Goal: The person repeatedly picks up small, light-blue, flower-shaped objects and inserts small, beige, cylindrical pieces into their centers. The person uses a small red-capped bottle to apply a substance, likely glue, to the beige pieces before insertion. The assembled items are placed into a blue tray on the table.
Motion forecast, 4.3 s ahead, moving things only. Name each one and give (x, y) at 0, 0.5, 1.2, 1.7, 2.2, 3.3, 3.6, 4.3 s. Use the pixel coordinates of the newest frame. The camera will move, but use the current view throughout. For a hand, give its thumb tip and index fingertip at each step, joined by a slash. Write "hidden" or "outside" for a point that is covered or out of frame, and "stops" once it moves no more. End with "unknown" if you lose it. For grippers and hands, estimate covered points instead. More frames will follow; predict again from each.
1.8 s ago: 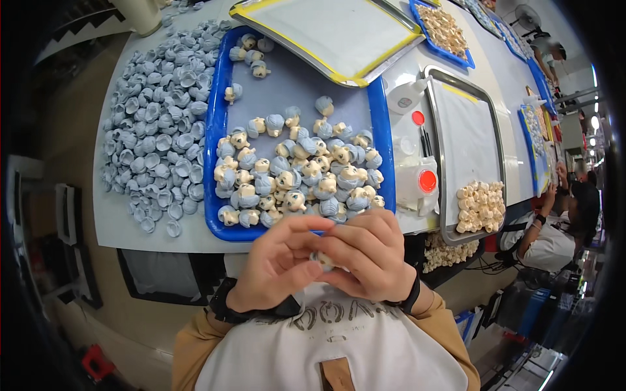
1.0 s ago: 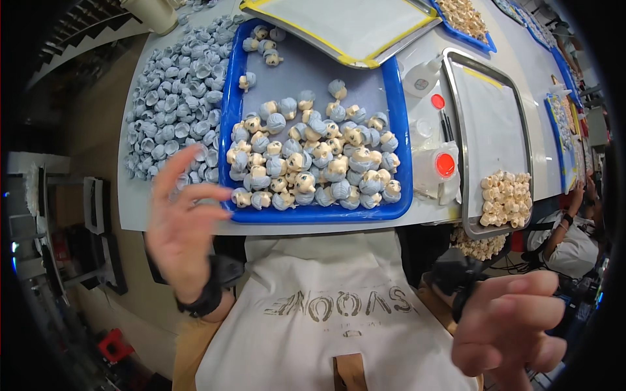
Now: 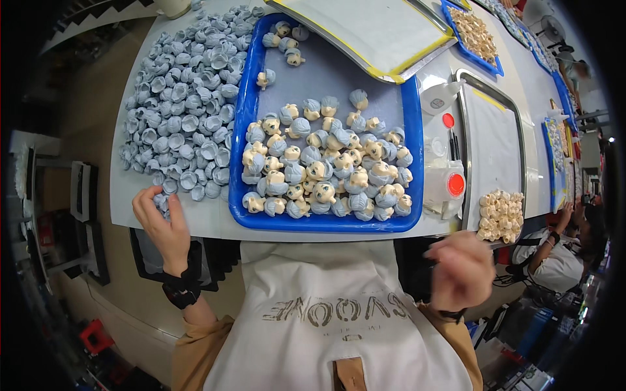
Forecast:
handful of light-blue shells: (161, 203) (153, 198) (146, 197) (299, 273) (333, 250) (319, 251) (332, 258) (308, 242)
beige doll head: hidden (480, 213) (476, 214) (438, 235) (355, 268) (351, 249) (374, 257) (459, 186)
left hand: (169, 196)/(158, 189) (158, 191)/(153, 189) (149, 187)/(143, 172) (311, 287)/(314, 271) (343, 250)/(355, 238) (331, 257)/(346, 234) (338, 266)/(354, 237) (307, 252)/(321, 220)
right hand: (440, 261)/(444, 248) (480, 221)/(487, 207) (475, 221)/(479, 208) (343, 304)/(315, 285) (351, 276)/(348, 255) (347, 265)/(354, 235) (373, 266)/(380, 241) (457, 192)/(467, 181)

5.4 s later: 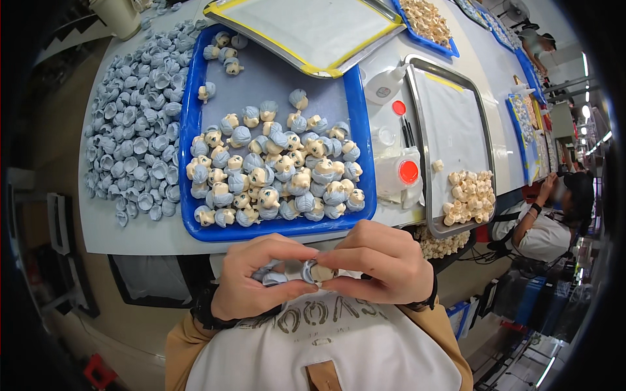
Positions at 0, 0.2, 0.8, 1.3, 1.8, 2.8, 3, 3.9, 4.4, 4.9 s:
handful of light-blue shells: (271, 275) (277, 279) (272, 260) (242, 250) (267, 246) (287, 254) (295, 253) (272, 251) (273, 251) (277, 254)
beige doll head: (321, 273) (326, 278) (311, 259) (245, 206) hidden hidden hidden hidden hidden hidden
beige doll head: (437, 165) (437, 165) (437, 165) (437, 165) hidden (321, 260) (331, 252) (418, 177) (418, 176) (395, 231)
left hand: (313, 289)/(312, 254) (314, 294)/(316, 260) (304, 264)/(304, 215) (232, 212)/(272, 207) (267, 249)/(282, 226) (296, 270)/(311, 236) (294, 264)/(314, 235) (280, 263)/(285, 228) (286, 266)/(287, 229) (303, 270)/(302, 233)
right hand: (330, 284)/(326, 259) (333, 291)/(328, 266) (308, 276)/(309, 243) (378, 237)/(398, 187) (438, 178)/(434, 167) (328, 271)/(320, 251) (341, 263)/(338, 242) (415, 182)/(424, 169) (414, 182)/(423, 169) (384, 238)/(401, 220)

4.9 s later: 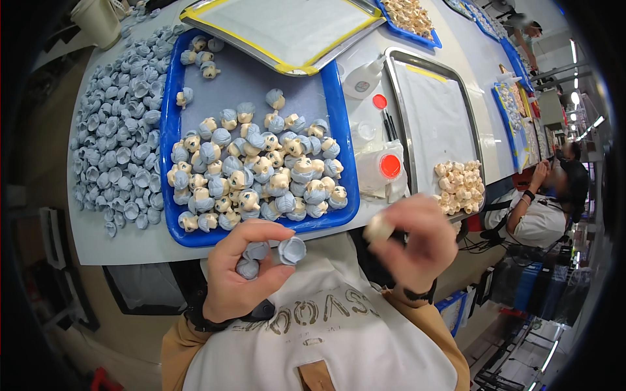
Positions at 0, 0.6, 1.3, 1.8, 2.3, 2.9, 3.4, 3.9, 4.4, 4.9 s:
handful of light-blue shells: (262, 256) (266, 265) (262, 256) (242, 243) (223, 229) (277, 264) (269, 259) (265, 250) (277, 254) (255, 266)
beige doll head: (379, 229) (306, 262) (293, 252) (302, 269) (213, 173) hidden hidden hidden hidden hidden
beige doll head: hidden hidden hidden hidden hidden (353, 262) (412, 174) (402, 171) (334, 253) (313, 264)
left hand: (289, 271)/(285, 234) (296, 277)/(290, 216) (281, 257)/(293, 240) (283, 276)/(301, 244) (198, 187)/(249, 170) (297, 278)/(309, 256) (288, 272)/(283, 226) (269, 259)/(273, 217) (297, 266)/(290, 228) (301, 282)/(291, 252)
right hand: (369, 236)/(385, 217) (304, 278)/(304, 244) (339, 284)/(348, 213) (293, 295)/(294, 244) (449, 172)/(452, 161) (353, 275)/(353, 258) (413, 181)/(418, 162) (402, 181)/(408, 165) (338, 264)/(342, 244) (321, 279)/(320, 255)

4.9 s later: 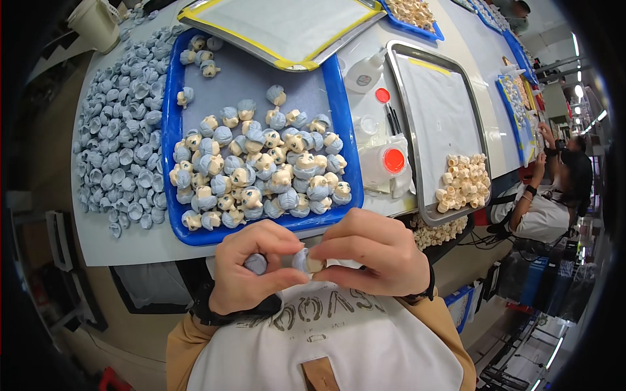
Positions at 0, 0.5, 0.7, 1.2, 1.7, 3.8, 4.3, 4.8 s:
handful of light-blue shells: (257, 263) (259, 261) (261, 263) (261, 264) hidden (308, 259) (320, 255) (320, 257)
beige doll head: (314, 261) (305, 256) (304, 257) (302, 255) (279, 249) (188, 119) stops
beige doll head: hidden hidden hidden hidden hidden (342, 245) (401, 198) (418, 161)
left hand: (303, 279)/(293, 249) (290, 259)/(290, 215) (289, 261)/(302, 231) (288, 264)/(307, 240) (268, 258)/(294, 240) (313, 263)/(328, 240) (320, 275)/(329, 235) (313, 275)/(319, 242)
right hand: (324, 276)/(321, 251) (294, 278)/(296, 237) (295, 277)/(300, 241) (291, 286)/(293, 232) (318, 281)/(316, 217) (341, 248)/(340, 222) (407, 198)/(408, 177) (414, 168)/(421, 149)

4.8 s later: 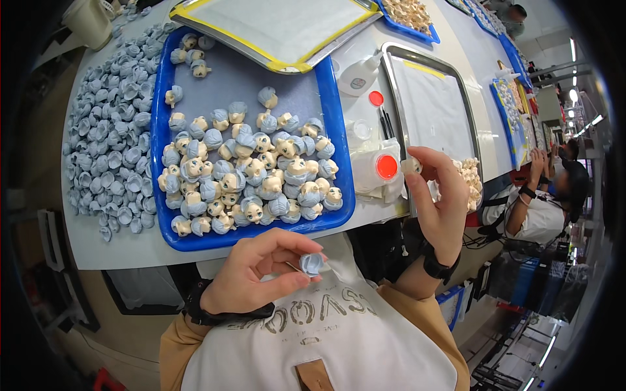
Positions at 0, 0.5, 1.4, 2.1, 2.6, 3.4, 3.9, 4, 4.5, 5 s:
handful of light-blue shells: (311, 264) (309, 265) (298, 258) (296, 261) (296, 268) hidden hidden hidden hidden hidden
beige doll head: (411, 167) (392, 168) (309, 264) (309, 266) (299, 265) hidden hidden hidden hidden hidden
handful of light-blue shells: hidden hidden hidden hidden hidden hidden (103, 215) (111, 223) (120, 230) (105, 221)
left hand: (304, 282)/(310, 249) (302, 280)/(310, 247) (290, 273)/(293, 241) (289, 276)/(286, 247) (284, 261)/(277, 207) (224, 212)/(192, 156) (143, 224)/(105, 206) (139, 224)/(107, 211) (128, 224)/(105, 211) (110, 219)/(92, 201)
right hand: (407, 174)/(414, 155) (393, 177)/(399, 162) (317, 278)/(312, 255) (317, 281)/(312, 256) (291, 281)/(295, 241) (327, 282)/(333, 232) (340, 262)/(344, 227) (341, 257)/(344, 225) (335, 255)/(329, 231) (472, 176)/(480, 161)

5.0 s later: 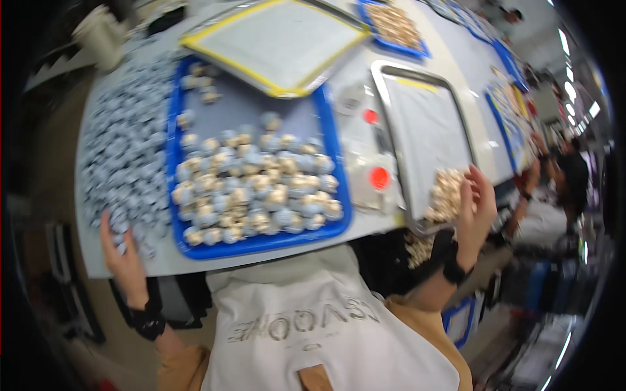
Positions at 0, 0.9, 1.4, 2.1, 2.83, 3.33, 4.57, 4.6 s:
handful of light-blue shells: (119, 233) (130, 284) (239, 267) (258, 271) (259, 268) (261, 267) (226, 255) (225, 254)
beige doll head: hidden hidden (338, 262) (390, 181) (382, 210) (299, 274) (191, 105) (191, 105)
left hand: (124, 231)/(107, 213) (133, 267)/(124, 238) (270, 276)/(264, 252) (277, 282)/(282, 246) (281, 284)/(272, 250) (289, 283)/(288, 246) (244, 244)/(254, 263) (240, 249)/(251, 267)
right hand: (466, 183)/(473, 168) (446, 217)/(453, 195) (348, 274)/(347, 246) (380, 189)/(395, 173) (366, 229)/(386, 207) (302, 294)/(304, 261) (439, 204)/(443, 186) (437, 205)/(440, 188)

